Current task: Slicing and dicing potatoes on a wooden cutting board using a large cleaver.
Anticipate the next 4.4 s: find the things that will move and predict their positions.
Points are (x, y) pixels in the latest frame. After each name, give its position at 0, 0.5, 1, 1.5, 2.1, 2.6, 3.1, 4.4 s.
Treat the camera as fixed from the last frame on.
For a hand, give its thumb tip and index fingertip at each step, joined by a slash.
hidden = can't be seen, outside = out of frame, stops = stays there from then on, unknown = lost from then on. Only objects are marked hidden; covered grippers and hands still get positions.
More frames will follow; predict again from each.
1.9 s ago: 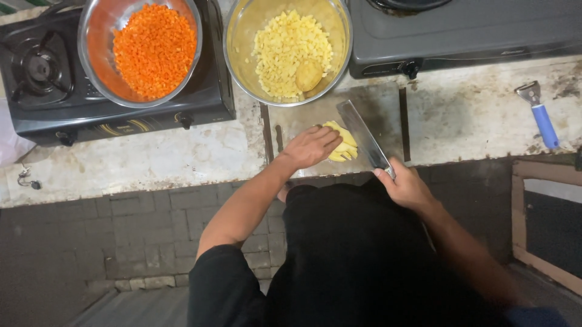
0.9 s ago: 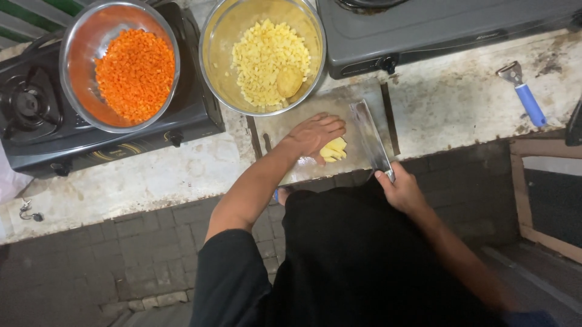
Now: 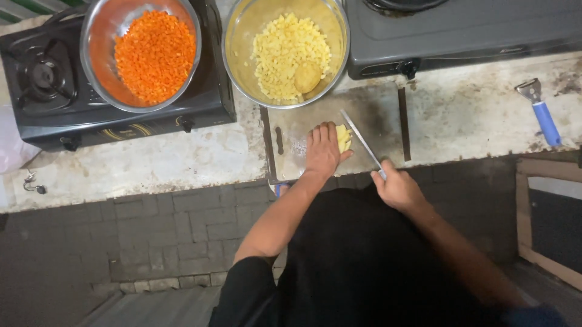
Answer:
large steel cleaver: (363, 143) (351, 144) (356, 143) (347, 144) (348, 143) (350, 141) (348, 142) (371, 149)
left hand: (351, 153)/(330, 124) (353, 154)/(330, 124) (341, 165)/(302, 138) (342, 157)/(310, 135) (342, 160)/(323, 130) (344, 157)/(323, 129) (345, 161)/(328, 128) (341, 158)/(343, 150)
right hand: (372, 175)/(382, 175) (367, 180)/(375, 176) (366, 178)/(375, 174) (362, 181)/(368, 178) (360, 179)/(368, 176) (367, 175)/(373, 171) (364, 177)/(371, 173) (380, 185)/(391, 187)

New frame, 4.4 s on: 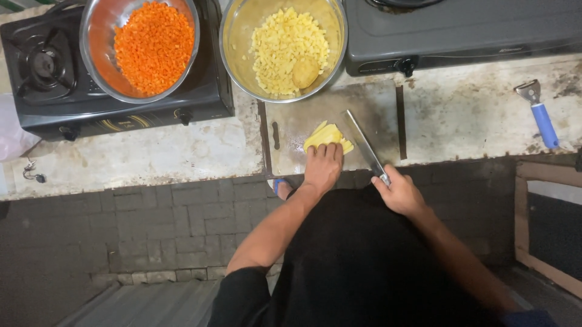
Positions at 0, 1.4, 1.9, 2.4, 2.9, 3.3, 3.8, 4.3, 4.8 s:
large steel cleaver: (366, 145) (370, 145) (415, 123) (430, 146) (403, 140) (359, 143) (358, 143) (362, 141) (361, 150)
small bunch of potato strips: (344, 147) (344, 157) (372, 134) (379, 108) (376, 114) stops
left hand: (337, 154)/(339, 146) (339, 164)/(336, 155) (369, 144)/(364, 136) (379, 118)/(372, 109) (363, 130)/(350, 111) (326, 140)/(319, 128) (323, 127)/(323, 127) (333, 145)/(317, 118) (339, 153)/(320, 127)
right hand: (374, 181)/(385, 184) (378, 180)/(390, 183) (414, 165)/(426, 172) (420, 184)/(430, 190) (407, 178)/(418, 184) (370, 175)/(379, 176) (368, 177)/(378, 179) (368, 177)/(378, 180) (369, 185)/(377, 190)

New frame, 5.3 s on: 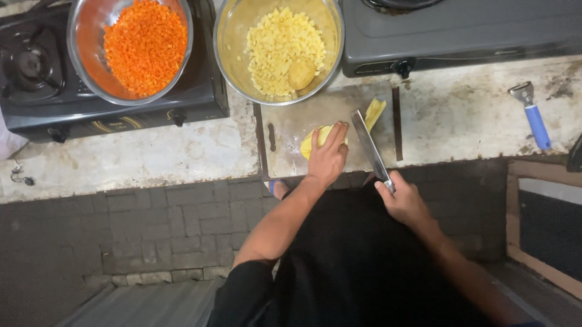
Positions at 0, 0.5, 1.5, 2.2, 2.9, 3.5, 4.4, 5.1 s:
large steel cleaver: (371, 148) (375, 149) (361, 155) (349, 151) (347, 150) (350, 145) (344, 150) (335, 144)
left hand: (346, 145)/(344, 145) (349, 149)/(349, 145) (331, 145)/(331, 146) (335, 154)/(322, 126) (334, 153)/(321, 127) (334, 153)/(320, 130) (333, 154)/(324, 139) (332, 153)/(327, 141)
right hand: (376, 186)/(387, 192) (378, 187)/(390, 192) (372, 192)/(381, 196) (362, 185)/(371, 183) (360, 184)/(368, 186) (362, 180)/(369, 183) (360, 184)/(370, 187) (353, 178)/(364, 176)

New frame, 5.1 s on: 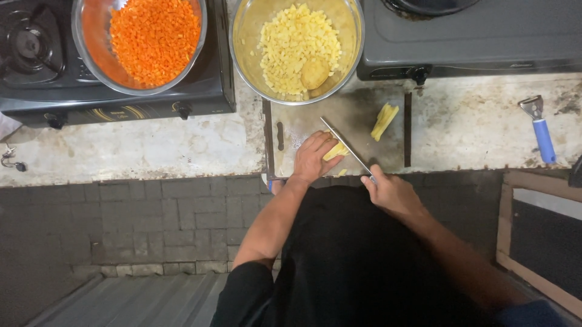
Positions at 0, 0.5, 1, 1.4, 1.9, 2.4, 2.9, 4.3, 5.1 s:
large steel cleaver: (346, 146) (339, 142) (344, 145) (343, 147) (339, 145) (339, 147) (334, 146) (326, 140) (321, 140)
left hand: (342, 155)/(338, 143) (343, 153)/(338, 140) (341, 155)/(336, 143) (340, 155)/(335, 144) (341, 155)/(336, 143) (338, 157)/(332, 145) (338, 156)/(332, 145) (333, 158)/(327, 145) (327, 162)/(321, 150)
right hand: (363, 182)/(374, 181) (355, 175)/(364, 172) (361, 180)/(372, 172) (361, 181)/(371, 177) (356, 175)/(366, 171) (359, 180)/(369, 175) (351, 176)/(361, 172) (343, 169)/(355, 165) (336, 169)/(347, 165)

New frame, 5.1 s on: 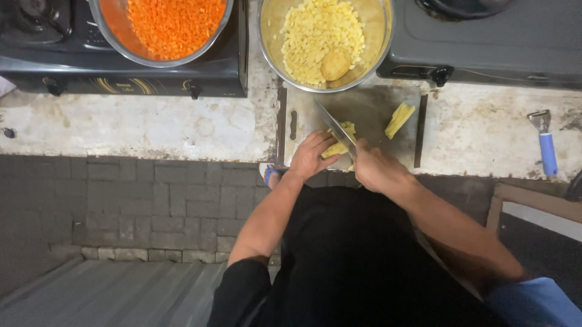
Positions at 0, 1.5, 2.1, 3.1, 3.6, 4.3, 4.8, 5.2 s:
left hand: (341, 153)/(337, 141) (338, 150)/(335, 140) (339, 155)/(334, 140) (336, 153)/(333, 141) (332, 155)/(328, 144) (333, 152)/(330, 143) (330, 156)/(326, 144) (328, 153)/(325, 146)
right hand: (352, 161)/(362, 158) (354, 168)/(359, 161) (349, 160)/(356, 149) (346, 162)/(352, 155) (343, 164)/(353, 158) (342, 164)/(348, 160) (341, 165)/(349, 152) (340, 169)/(349, 164)

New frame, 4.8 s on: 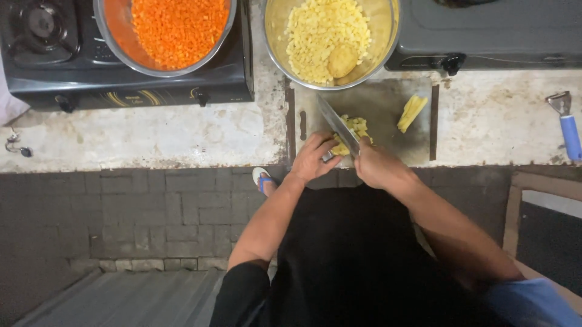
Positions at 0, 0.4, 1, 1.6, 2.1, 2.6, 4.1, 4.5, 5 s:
large steel cleaver: (340, 128) (339, 132) (335, 128) (337, 132) (334, 130) (332, 128) (328, 128) (326, 126) (325, 123)
right hand: (355, 163)/(363, 149) (355, 167)/(363, 161) (353, 163)/(360, 150) (353, 170)/(361, 160) (350, 161)/(356, 152) (348, 167)/(358, 144) (347, 164)/(356, 152) (345, 162)/(354, 148) (345, 155)/(352, 144)

